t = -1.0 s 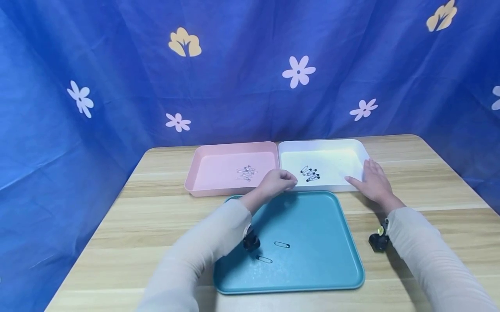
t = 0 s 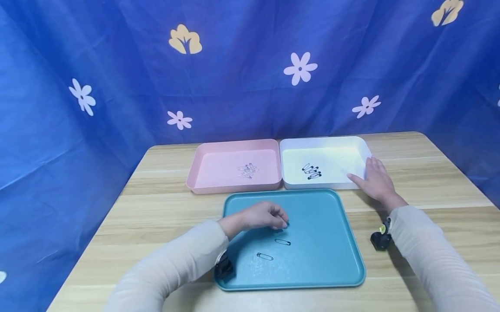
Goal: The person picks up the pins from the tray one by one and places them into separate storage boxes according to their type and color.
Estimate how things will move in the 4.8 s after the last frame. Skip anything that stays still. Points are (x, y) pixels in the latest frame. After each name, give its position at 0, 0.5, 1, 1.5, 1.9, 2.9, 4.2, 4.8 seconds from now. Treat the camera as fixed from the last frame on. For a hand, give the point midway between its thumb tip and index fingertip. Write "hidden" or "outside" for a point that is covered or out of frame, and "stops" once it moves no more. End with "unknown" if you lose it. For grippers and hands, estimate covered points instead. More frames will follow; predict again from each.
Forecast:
black safety pin: (283, 242) (283, 242) (284, 243) (285, 242) (298, 214) (313, 168) (322, 169) (321, 171)
left hand: (274, 226) (271, 237) (269, 245) (269, 240) (281, 213) (298, 172) (305, 167) (304, 166)

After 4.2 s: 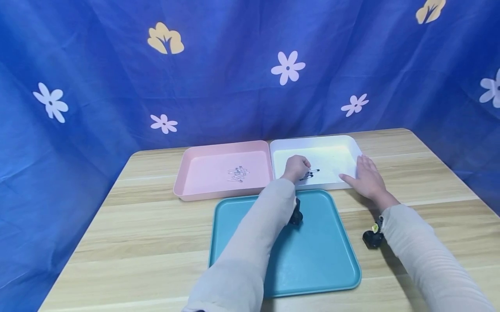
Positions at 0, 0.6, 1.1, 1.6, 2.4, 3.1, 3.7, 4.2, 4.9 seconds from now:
black safety pin: (259, 265) (259, 265) (259, 265) (259, 265) (259, 265) (258, 267) (264, 241) (282, 194) (304, 170)
left hand: (297, 169) (295, 168) (287, 184) (268, 210) (246, 256) (242, 267) (246, 244) (267, 197) (289, 169)

